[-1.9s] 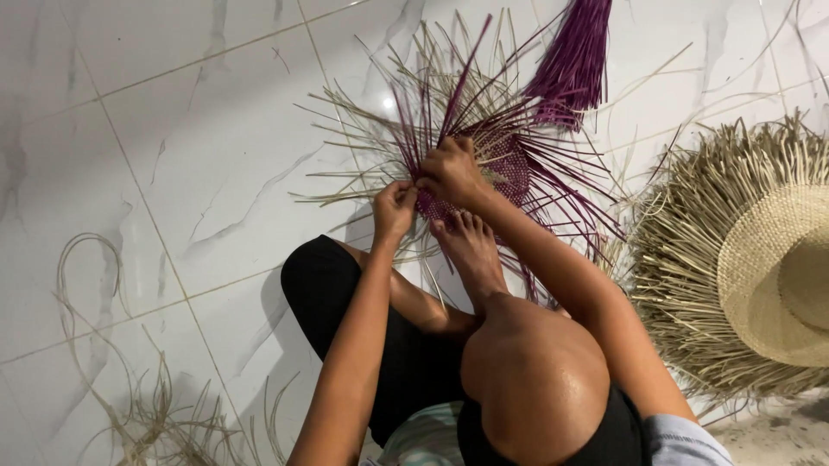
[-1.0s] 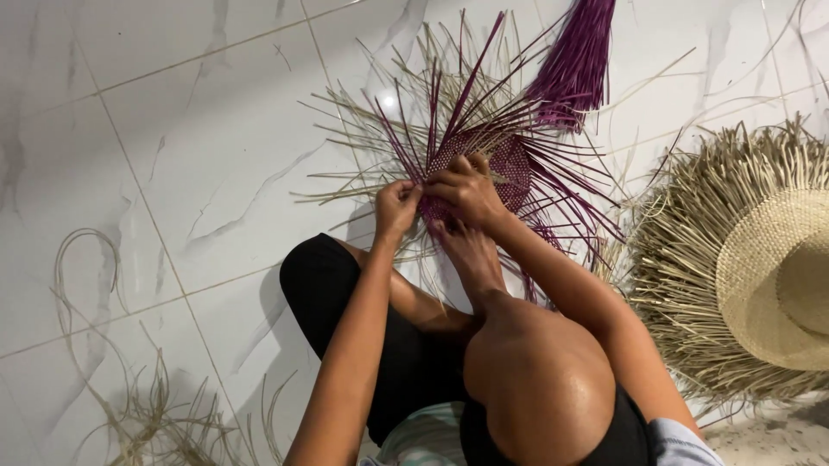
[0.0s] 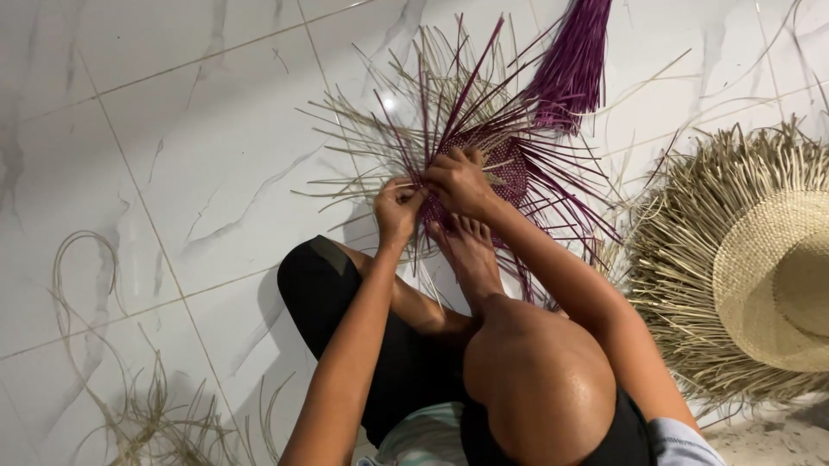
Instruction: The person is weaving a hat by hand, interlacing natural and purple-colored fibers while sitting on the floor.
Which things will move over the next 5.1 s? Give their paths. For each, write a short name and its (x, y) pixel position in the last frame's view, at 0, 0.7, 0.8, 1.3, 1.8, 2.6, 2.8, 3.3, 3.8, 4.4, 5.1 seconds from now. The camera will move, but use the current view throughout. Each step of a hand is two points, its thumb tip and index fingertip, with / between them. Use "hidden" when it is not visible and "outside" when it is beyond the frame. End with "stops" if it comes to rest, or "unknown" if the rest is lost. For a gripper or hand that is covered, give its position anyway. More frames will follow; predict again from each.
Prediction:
partly woven purple and natural straw hat: (475, 171) (496, 184) (490, 182) (490, 175) (494, 175) (492, 176) (494, 177) (499, 172) stops
left hand: (428, 191)/(418, 183) (428, 196)/(439, 190) (431, 195)/(437, 188) (436, 189)/(436, 183) (433, 187)/(436, 186) (437, 171)/(427, 172) (437, 174)/(428, 175) (437, 175)/(440, 176) (441, 185)/(439, 181) stops
right hand: (427, 187)/(430, 182) (395, 243)/(402, 246) (404, 223)/(407, 226) (429, 170)/(428, 166) (441, 201)/(436, 192) (429, 204)/(431, 202) (440, 190)/(441, 188) (451, 166)/(457, 165) (452, 170)/(449, 160) (472, 160)/(489, 153) (431, 176)/(446, 175)

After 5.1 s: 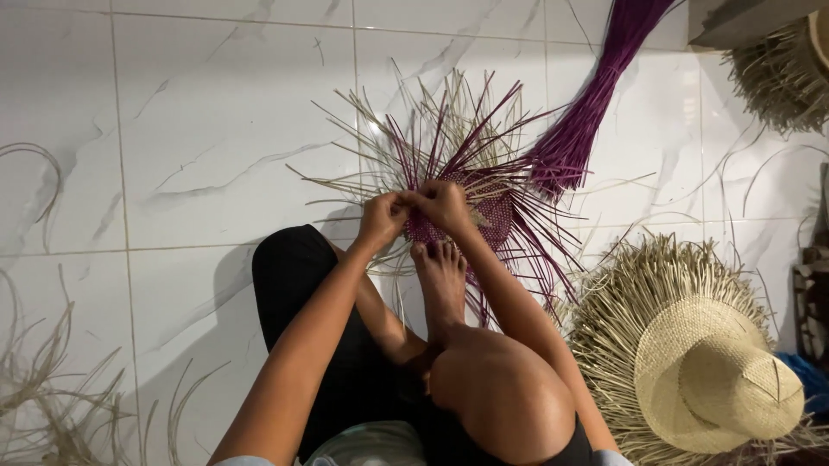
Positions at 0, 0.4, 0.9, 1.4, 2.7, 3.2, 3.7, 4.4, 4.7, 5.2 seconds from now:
right hand: (402, 199)/(414, 203) (410, 200)/(418, 199) (423, 206)/(426, 202) (420, 224)/(417, 201) (411, 204)/(420, 202) (412, 203)/(419, 204) (412, 196)/(419, 193) (417, 198)/(423, 197) (417, 219)/(420, 216) (418, 201)/(427, 197)

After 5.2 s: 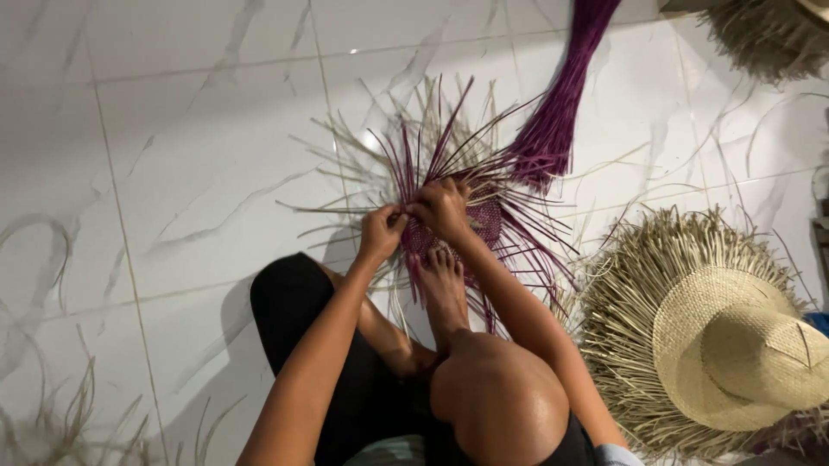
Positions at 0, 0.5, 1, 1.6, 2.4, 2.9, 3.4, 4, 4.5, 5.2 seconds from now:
partly woven purple and natural straw hat: (452, 217) (466, 217) (487, 218) (558, 269) (626, 311) (660, 280) (779, 236) (797, 207) (479, 264) (416, 205)
left hand: (407, 218)/(404, 214) (431, 215)/(420, 226) (445, 200)/(442, 204) (554, 209)/(544, 206) (210, 352)/(218, 330) (261, 356)/(282, 345) unknown
right hand: (409, 208)/(416, 202) (432, 233)/(435, 229) (442, 249)/(460, 199) (510, 292)/(554, 252) (643, 310)/(672, 268) (673, 289)/(699, 262) (748, 251)/(802, 221) (655, 185)/(692, 161) (453, 193)/(469, 146) (462, 245)/(441, 206)

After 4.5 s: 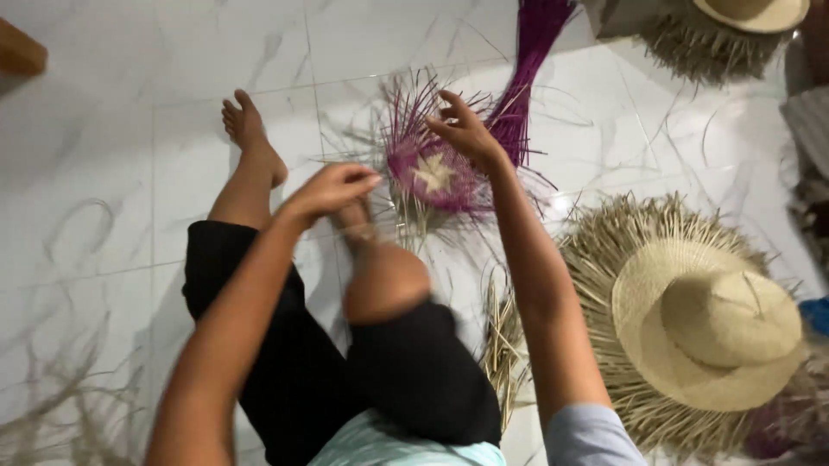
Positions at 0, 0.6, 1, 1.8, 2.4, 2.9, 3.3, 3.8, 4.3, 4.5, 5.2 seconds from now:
partly woven purple and natural straw hat: (435, 172) (402, 175) (393, 166) (387, 204) (394, 216) (357, 219) (367, 210) (371, 231) (386, 253) (387, 260) (391, 243)
left hand: (378, 182)/(377, 179) (415, 230)/(436, 251) (339, 180)/(404, 183) (350, 205)/(341, 203) (382, 243)/(372, 238) (331, 230)/(318, 222) (356, 229)/(354, 222) (350, 242)/(347, 241) (363, 259)/(360, 257) (366, 263)/(359, 261) (360, 259)/(355, 248)
right hand: (418, 124)/(434, 90) (447, 221)/(426, 182) (438, 229)/(428, 200) (475, 240)/(476, 228) (512, 220)/(505, 220) (369, 218)/(367, 202) (348, 247)/(361, 217) (353, 260)/(364, 233) (380, 321)/(382, 315) (385, 328)/(385, 319) (366, 255)/(372, 230)

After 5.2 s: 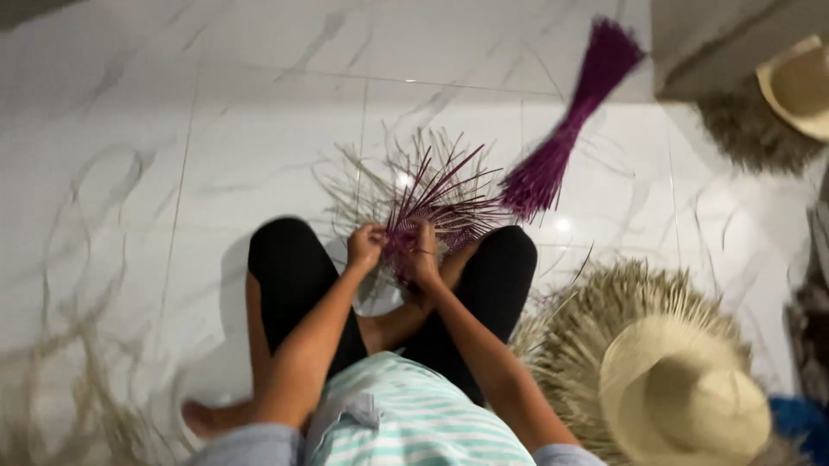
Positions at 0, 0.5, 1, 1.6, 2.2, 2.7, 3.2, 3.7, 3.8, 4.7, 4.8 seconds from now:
partly woven purple and natural straw hat: (427, 238) (412, 215) (402, 219) (410, 239) (407, 235) (420, 232) (429, 239) (426, 237) (422, 235) (408, 230) (409, 228)
left hand: (387, 242)/(385, 230) (377, 223)/(381, 215) (379, 219)/(372, 220) (360, 205)/(371, 246) (345, 214)/(362, 247) (385, 203)/(403, 225) (400, 231)/(389, 231) (395, 231)/(389, 236) (395, 236)/(390, 239) (377, 241)/(375, 241) (378, 241)/(374, 246)
right hand: (399, 243)/(411, 221) (368, 221)/(364, 217) (364, 240)/(380, 239) (387, 272)/(394, 268) (391, 265)/(395, 266) (391, 271)/(397, 273) (390, 276)/(397, 271) (399, 279)/(405, 268) (393, 280)/(403, 269) (363, 234)/(363, 232) (340, 247)/(339, 246)

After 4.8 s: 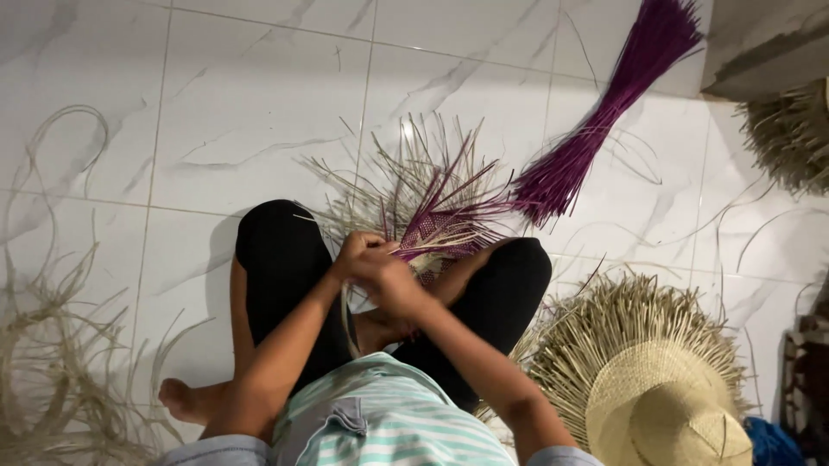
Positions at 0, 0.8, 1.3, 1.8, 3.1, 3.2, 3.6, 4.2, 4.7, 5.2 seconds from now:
partly woven purple and natural straw hat: (430, 246) (413, 252) (418, 256) (420, 255) (423, 250) stops
left hand: (392, 251)/(388, 254) (376, 253)/(373, 255) (379, 247)/(376, 247) (373, 250)/(375, 250) (378, 241)/(378, 239) (379, 240)/(379, 239) (381, 244)/(382, 241) (383, 242)/(385, 240) stops
right hand: (355, 277)/(354, 276) (367, 248)/(371, 239) (377, 251)/(381, 247) (381, 237)/(383, 237) (401, 237)/(406, 240) (397, 238)/(402, 242) (382, 237)/(387, 238) (393, 245)/(395, 243) (416, 267)/(418, 250) (386, 239)/(400, 239)

